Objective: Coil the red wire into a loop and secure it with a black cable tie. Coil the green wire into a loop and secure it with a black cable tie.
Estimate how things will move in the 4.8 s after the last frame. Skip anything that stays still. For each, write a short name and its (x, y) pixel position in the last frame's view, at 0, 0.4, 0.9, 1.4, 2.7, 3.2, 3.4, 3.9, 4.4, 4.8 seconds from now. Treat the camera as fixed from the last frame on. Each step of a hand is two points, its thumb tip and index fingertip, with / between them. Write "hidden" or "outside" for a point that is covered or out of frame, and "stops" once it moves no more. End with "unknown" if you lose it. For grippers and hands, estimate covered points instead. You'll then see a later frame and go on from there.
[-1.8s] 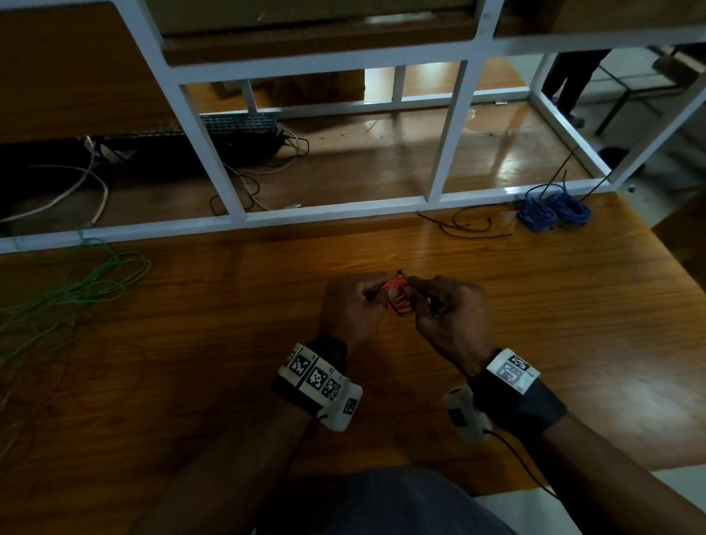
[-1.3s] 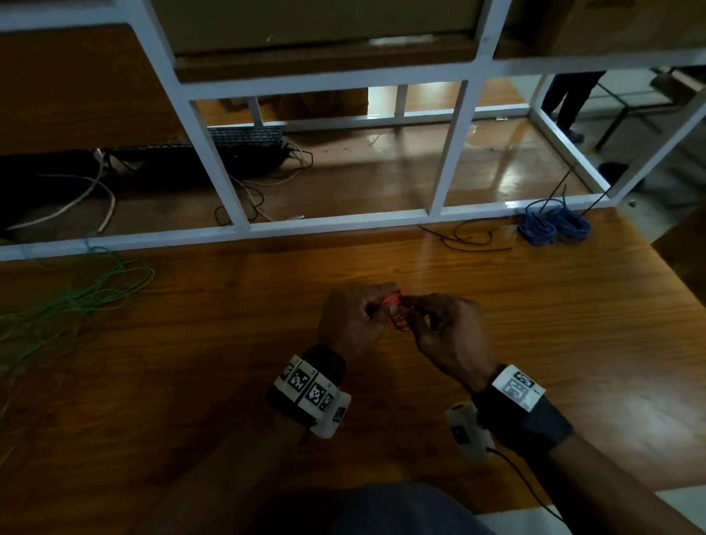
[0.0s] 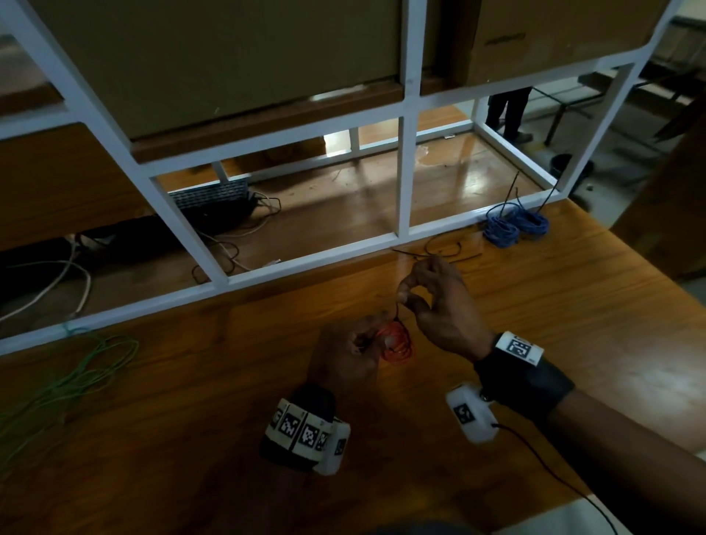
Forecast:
coiled red wire: (395, 342) (404, 365) (397, 368) (392, 368) (532, 243) hidden hidden hidden hidden hidden
black cable tie: (397, 311) (410, 313) (403, 330) (400, 333) (543, 212) hidden hidden hidden hidden hidden
loose thin red wire: hidden hidden hidden hidden hidden (12, 520) (12, 520) (12, 520) (78, 448) (45, 498)
left hand: (390, 336)/(392, 309) (396, 356)/(398, 336) (391, 348)/(391, 342) (385, 351)/(385, 341) (380, 307)/(376, 298) unknown
right hand: (402, 297)/(403, 295) (427, 262)/(421, 272) (426, 267)/(424, 280) (411, 284)/(408, 287) (553, 236)/(546, 262) unknown

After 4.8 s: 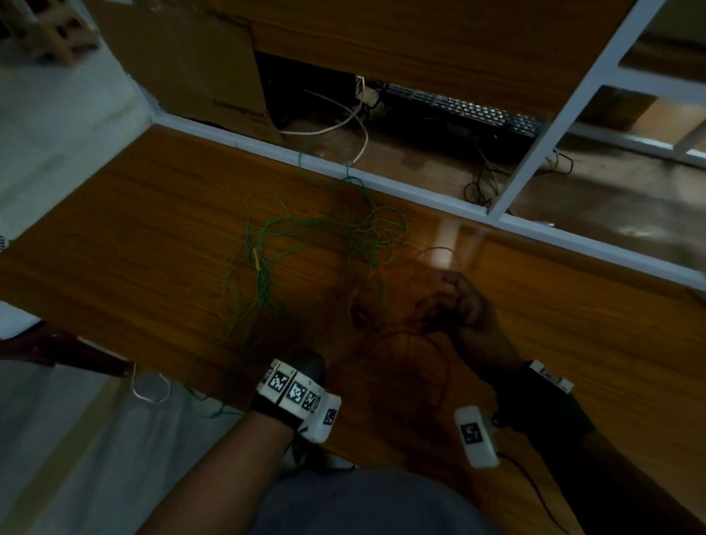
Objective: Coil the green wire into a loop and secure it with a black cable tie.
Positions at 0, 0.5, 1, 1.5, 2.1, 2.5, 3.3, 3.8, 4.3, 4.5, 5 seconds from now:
long green wire: (314, 237) (314, 237) (314, 237) (314, 237) (319, 240) (324, 237) (349, 255) (377, 265) (370, 270) (368, 268) (341, 244)
loose thin red wire: (419, 325) (413, 308) (402, 319) (408, 310) (436, 283) (433, 270) (578, 266) stops
left hand: (388, 323)/(373, 290) (354, 295)/(345, 279) (334, 316)/(341, 297) (331, 311)/(328, 282) (306, 304)/(299, 277) (383, 313)/(383, 286) (395, 289)/(406, 277) (357, 266)/(364, 263) (370, 280)/(376, 273) (368, 312)/(378, 280) (319, 247)/(338, 233)
right hand: (425, 307)/(430, 280) (494, 301)/(507, 288) (497, 298)/(522, 272) (407, 336)/(406, 315) (447, 303)/(457, 269) (464, 252)/(432, 251) (401, 330)/(387, 287) (570, 265)/(540, 272) (514, 344)/(526, 303) (401, 303)/(404, 291) (446, 263)/(448, 277)

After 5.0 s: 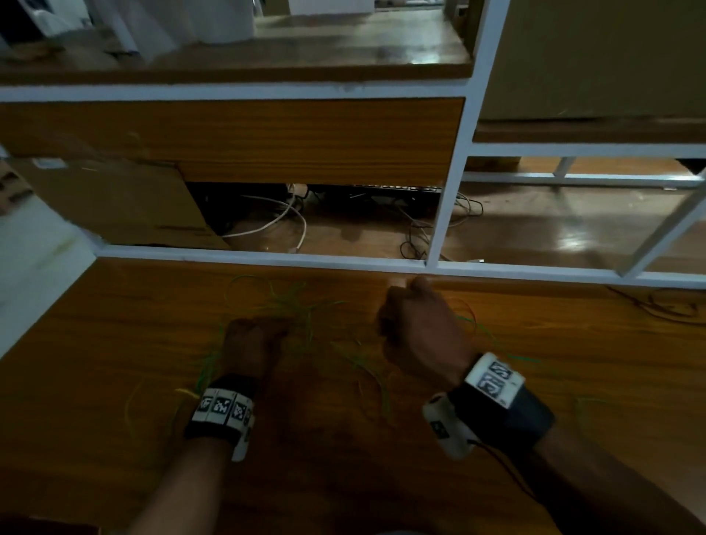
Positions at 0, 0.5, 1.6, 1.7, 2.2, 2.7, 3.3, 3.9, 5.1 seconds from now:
long green wire: (303, 325) (311, 325) (294, 331) (297, 338) (296, 323) (289, 320) stops
left hand: (277, 339)/(292, 320) (287, 336)/(298, 329) (264, 330)/(271, 334) (272, 336)/(279, 339) (290, 352)/(301, 343) (245, 337)/(250, 338) (265, 357)/(278, 346) (250, 348)/(261, 333) (259, 351)/(268, 337)
right hand: (388, 330)/(395, 341) (453, 332)/(453, 302) (490, 294)/(480, 297) (488, 308)/(482, 307) (324, 340)/(324, 344) (436, 318)/(428, 319) (337, 340)/(335, 310) (337, 330)/(340, 335) (311, 327)/(318, 337)

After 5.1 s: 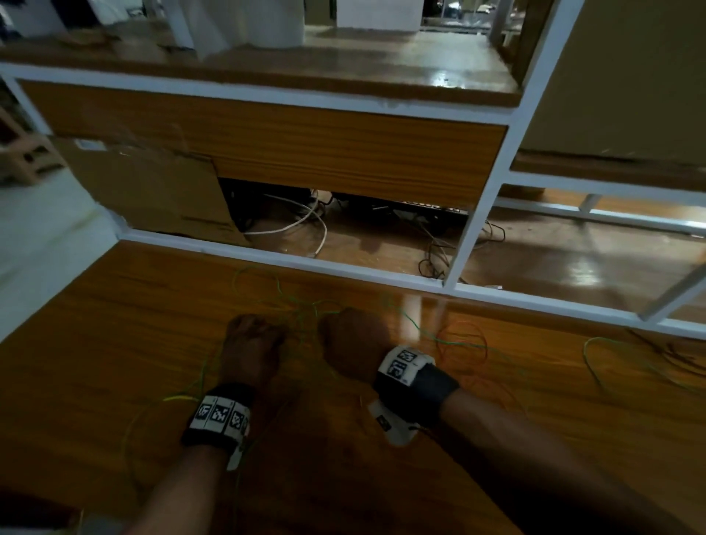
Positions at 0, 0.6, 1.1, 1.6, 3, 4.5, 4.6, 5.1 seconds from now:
long green wire: (300, 325) (319, 316) (303, 334) (317, 335) (299, 343) (320, 331) (322, 333) (319, 339)
left hand: (272, 353)/(282, 341) (287, 345)/(297, 337) (280, 355)/(297, 343) (274, 339)/(282, 338) (256, 343)/(254, 344) (291, 326)/(296, 317) (296, 328)/(294, 318) (305, 334)/(310, 308)
right hand: (330, 337)/(335, 348) (373, 337)/(388, 316) (323, 345)/(336, 349) (423, 343)/(420, 355) (411, 340)/(418, 360) (370, 322)/(360, 328) (365, 337)/(353, 341) (336, 343)/(330, 354)

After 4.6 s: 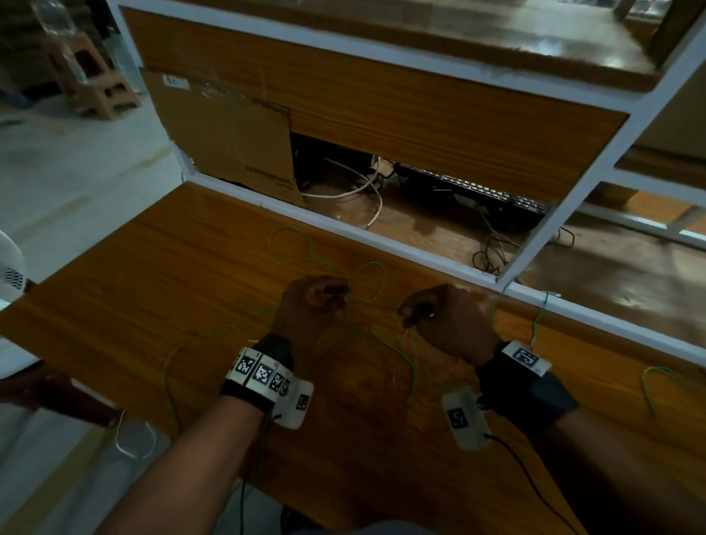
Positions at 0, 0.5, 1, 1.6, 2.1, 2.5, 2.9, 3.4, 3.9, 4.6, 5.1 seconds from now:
long green wire: (373, 303) (368, 309) (369, 308) (366, 313) (371, 320) (391, 320) (378, 335) (392, 300) (423, 334) (528, 332) (440, 349)
left hand: (347, 293)/(347, 283) (356, 301)/(365, 276) (337, 301)/(345, 269) (353, 305)/(348, 282) (354, 315)/(354, 315) (310, 319)/(309, 319) (353, 321)/(356, 319) (310, 284)/(312, 284) (396, 322)/(395, 316) (413, 321)/(414, 323) (435, 337)/(435, 329)
right hand: (416, 315)/(403, 317) (384, 316)/(376, 325) (403, 279)/(406, 275) (392, 295)/(375, 284) (391, 321)/(391, 318) (482, 344)/(483, 346) (402, 321)/(396, 300) (503, 310)/(507, 334) (438, 329)/(499, 256) outside (454, 359)/(442, 349)

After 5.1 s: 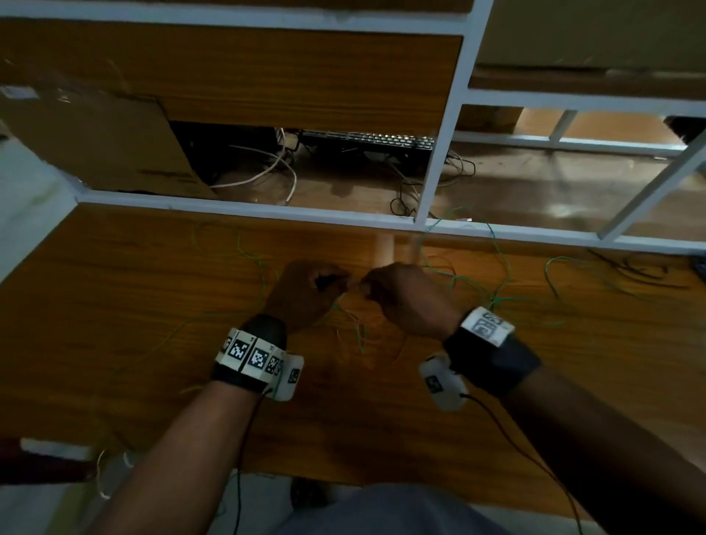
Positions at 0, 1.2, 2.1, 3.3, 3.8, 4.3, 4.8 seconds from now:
long green wire: (359, 289) (365, 254) (366, 268) (533, 293) (631, 324) (604, 316) (599, 330)
left hand: (351, 279)/(351, 274) (318, 289)/(322, 299) (321, 318)/(325, 317) (506, 295)/(517, 260) (590, 285)/(595, 289) (572, 258)/(588, 290) (567, 301)/(570, 325)
right hand: (371, 293)/(360, 289) (455, 218)/(443, 224) (449, 217)/(436, 210) (554, 317)/(537, 331) (636, 328)/(606, 314) (605, 314)/(579, 284) (619, 290)/(582, 260)

